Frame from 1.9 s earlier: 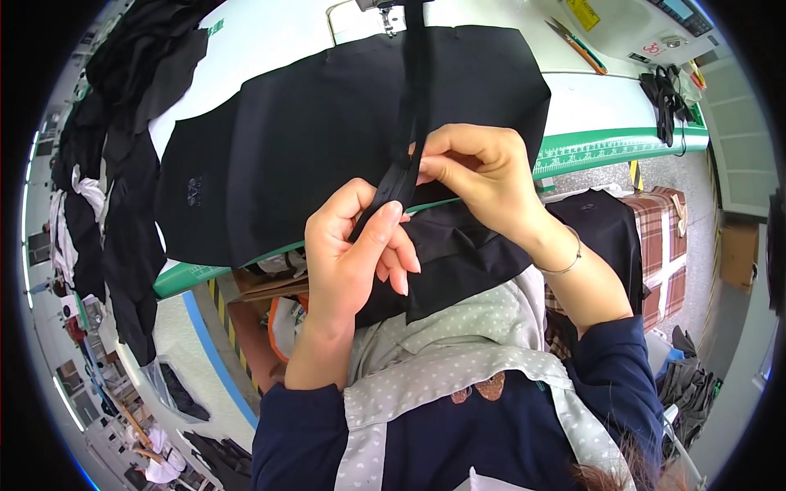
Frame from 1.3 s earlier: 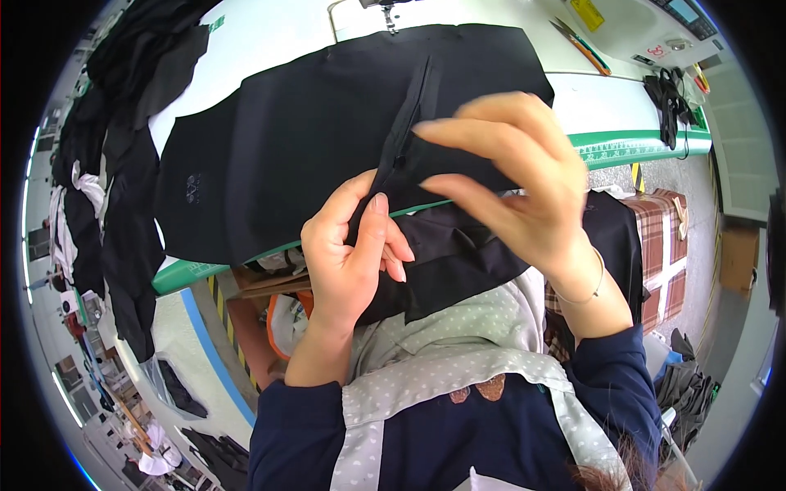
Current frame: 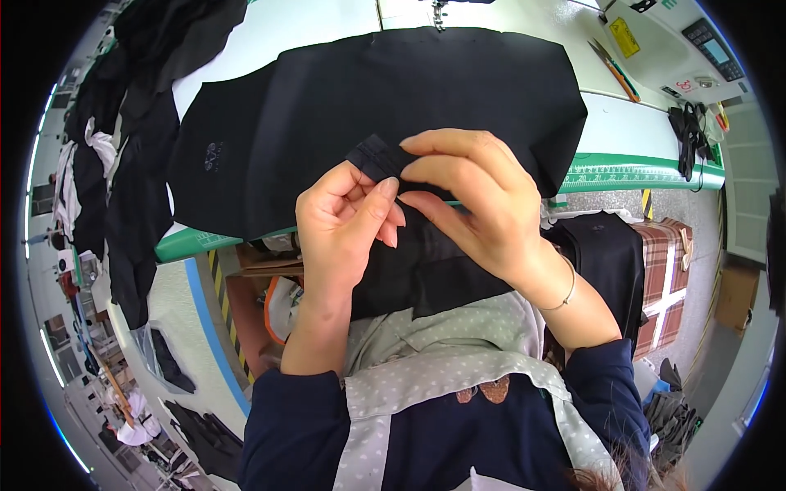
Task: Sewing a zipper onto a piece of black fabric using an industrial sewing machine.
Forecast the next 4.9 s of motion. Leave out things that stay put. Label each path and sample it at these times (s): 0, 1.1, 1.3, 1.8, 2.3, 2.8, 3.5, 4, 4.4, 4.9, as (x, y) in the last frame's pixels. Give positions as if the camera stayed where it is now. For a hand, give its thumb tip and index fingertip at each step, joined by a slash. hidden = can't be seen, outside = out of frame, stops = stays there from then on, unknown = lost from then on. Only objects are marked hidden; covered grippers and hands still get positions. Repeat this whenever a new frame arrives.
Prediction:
black zipper: (391, 164) (421, 200) (422, 200) (421, 210) (416, 207) (422, 226) (416, 191) (411, 200) (428, 202) (430, 221)
left hand: (389, 176)/(393, 182) (412, 200)/(402, 222) (413, 193)/(408, 215) (409, 198)/(400, 214) (395, 174)/(408, 189) (403, 179)/(392, 216) (399, 180)/(403, 176) (391, 173)/(398, 169) (415, 183)/(418, 183) (424, 201)/(419, 208)
right hand: (418, 192)/(425, 168) (582, 78)/(588, 77) (439, 193)/(445, 159) (431, 187)/(434, 174) (461, 198)/(481, 190) (420, 197)/(438, 187) (440, 178)/(443, 154) (429, 203)/(443, 188) (435, 170)/(441, 154) (420, 177)/(431, 169)

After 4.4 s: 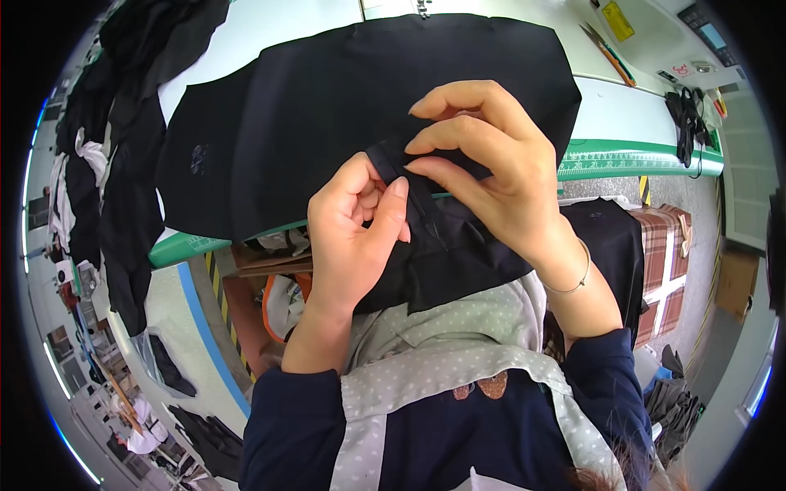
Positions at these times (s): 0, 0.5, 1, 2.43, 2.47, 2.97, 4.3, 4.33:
black zipper: (415, 196) (418, 215) (382, 246) (405, 181) (408, 180) (402, 180) (344, 157) (344, 157)
left hand: (401, 177)/(404, 177) (411, 195)/(406, 203) (390, 182)/(404, 219) (407, 194)/(424, 157) (406, 194)/(421, 156) (406, 194)/(420, 157) (313, 143)/(321, 131) (316, 141)/(324, 131)
right hand: (421, 162)/(426, 146) (407, 170)/(416, 162) (410, 182)/(393, 140) (452, 158)/(463, 143) (451, 158)/(462, 141) (435, 158)/(448, 146) (472, 157)/(473, 151) (462, 156)/(463, 148)

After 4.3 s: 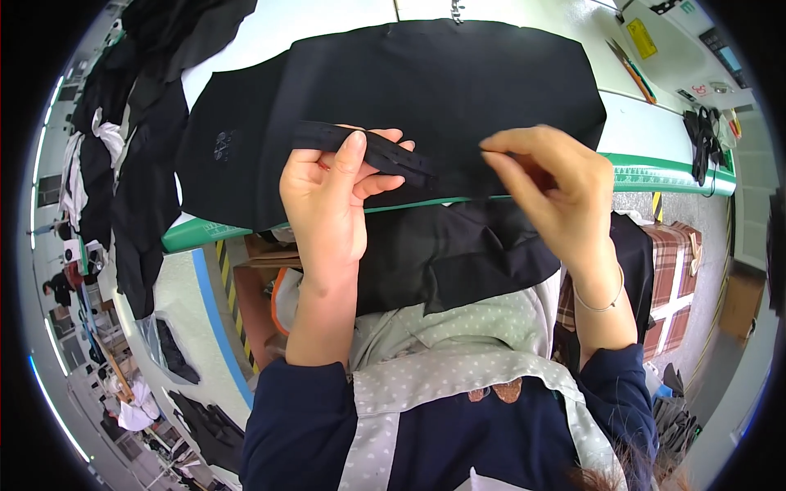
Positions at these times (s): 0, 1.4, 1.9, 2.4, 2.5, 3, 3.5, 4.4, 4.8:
black zipper: (378, 152) (428, 166) (408, 218) (432, 150) (431, 154) (430, 152) (433, 149) (438, 152) (446, 150)
left hand: (352, 134)/(360, 125) (409, 137)/(409, 143) (436, 154)/(444, 182) (424, 158)/(443, 171) (426, 160)/(441, 177) (425, 162)/(434, 180) (423, 162)/(432, 183) (429, 164)/(441, 180) (433, 164)/(448, 181)
right hand: (494, 162)/(496, 153) (484, 116)/(489, 96) (447, 125)/(437, 115) (475, 106)/(461, 90) (474, 116)/(459, 89) (468, 142)/(464, 100) (486, 133)/(476, 89) (489, 133)/(504, 129) (671, 157)/(665, 161)

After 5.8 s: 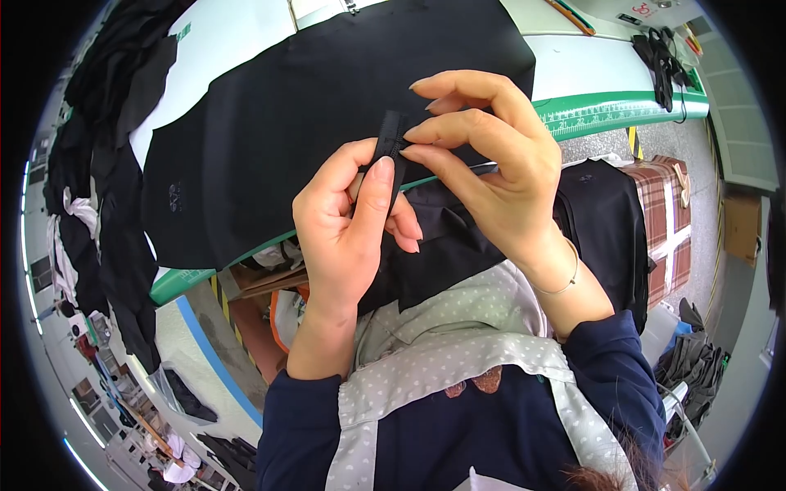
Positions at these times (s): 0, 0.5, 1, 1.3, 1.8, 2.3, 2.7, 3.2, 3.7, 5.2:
black zipper: (387, 150) (402, 159) (409, 154) (420, 169) (417, 163) (428, 154) (411, 160) (389, 143) (350, 139) (347, 175)
left hand: (387, 160)/(407, 153) (391, 163)/(408, 170) (402, 161)/(417, 171) (417, 174)/(428, 177) (407, 168)/(421, 167) (415, 163)/(429, 162) (376, 167)/(387, 161) (300, 156)/(311, 150) (311, 156)/(327, 158) (310, 164)/(326, 148)
right hand: (418, 150)/(427, 134) (427, 133)/(421, 146) (561, 163)/(571, 164) (448, 161)/(460, 145) (464, 152)/(469, 148) (528, 146)/(543, 130) (461, 118)/(465, 97) (481, 111)/(489, 95) (394, 137)/(399, 119) (571, 159)/(586, 180)

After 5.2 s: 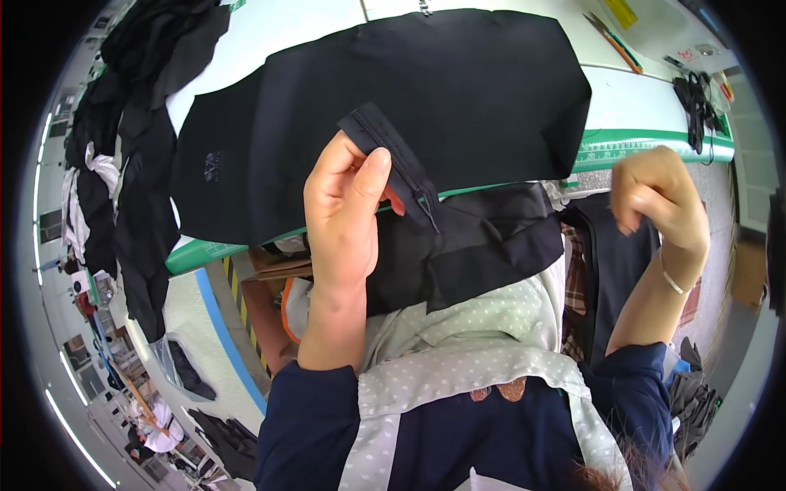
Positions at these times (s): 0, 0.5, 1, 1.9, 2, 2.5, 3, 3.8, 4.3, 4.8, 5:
black zipper: (405, 172) (427, 185) (435, 196) (331, 208) (332, 206) (363, 212) (344, 198) (331, 161) (343, 190) (357, 175) (328, 168)
black fabric panel with logo: (375, 98) (375, 98) (375, 98) (396, 121) (399, 111) (398, 119) (389, 123) (380, 119) (380, 119) (383, 123) (358, 113)
left hand: (371, 155)/(387, 143) (401, 158)/(399, 154) (409, 171)/(405, 161) (325, 177)/(317, 178) (322, 178)/(315, 179) (355, 174)/(343, 174) (346, 153)/(334, 149) (315, 116)/(319, 110) (340, 135)/(322, 138) (365, 112)/(351, 113) (338, 116)/(323, 119)
right hand: (611, 187)/(620, 208) (433, 158)/(440, 136) (445, 161)/(440, 149) (560, 97)/(567, 62) (496, 114)/(496, 46) (527, 102)/(510, 49) (386, 51)/(383, 35) (473, 121)/(477, 98) (394, 50)/(397, 42) (413, 138)/(404, 86) (414, 285)/(391, 247)

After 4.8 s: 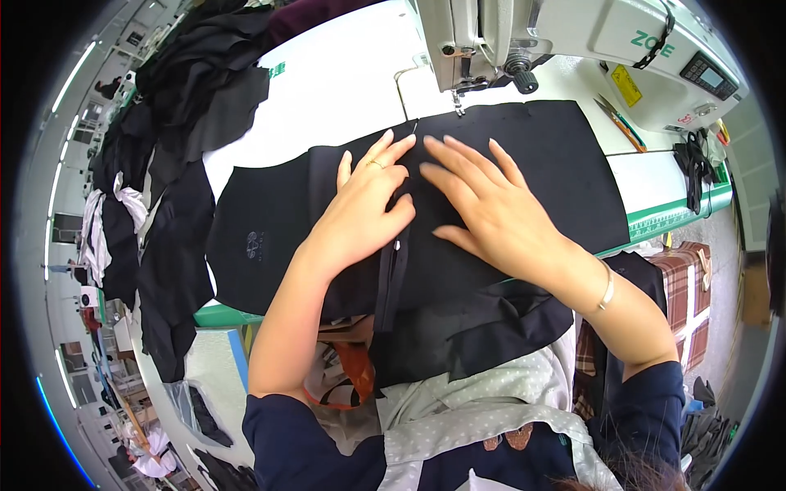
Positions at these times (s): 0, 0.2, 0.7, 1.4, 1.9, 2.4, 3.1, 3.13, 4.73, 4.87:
black zipper: (393, 260) (366, 251) (361, 245) (381, 207) (408, 191) (391, 246) (406, 270) (408, 272) (443, 278) (452, 281)
black fabric panel with logo: (424, 221) (408, 213) stops
left hand: (402, 202)/(389, 201) (377, 203)/(362, 204) (347, 197)/(368, 168) (305, 151)/(324, 139) (317, 213)/(315, 203) (334, 256)/(327, 270) (339, 240)/(312, 222) (339, 240)/(312, 206) (440, 288)/(451, 224) (450, 290)/(466, 232)
right hand: (445, 230)/(440, 182) (446, 363)/(425, 329) (414, 275)/(397, 241) (437, 212)/(420, 189) (499, 193)/(467, 165) (429, 239)/(398, 227) (453, 276)/(446, 264) (454, 277)/(447, 265) (518, 230)/(512, 193) (486, 229)/(487, 208)

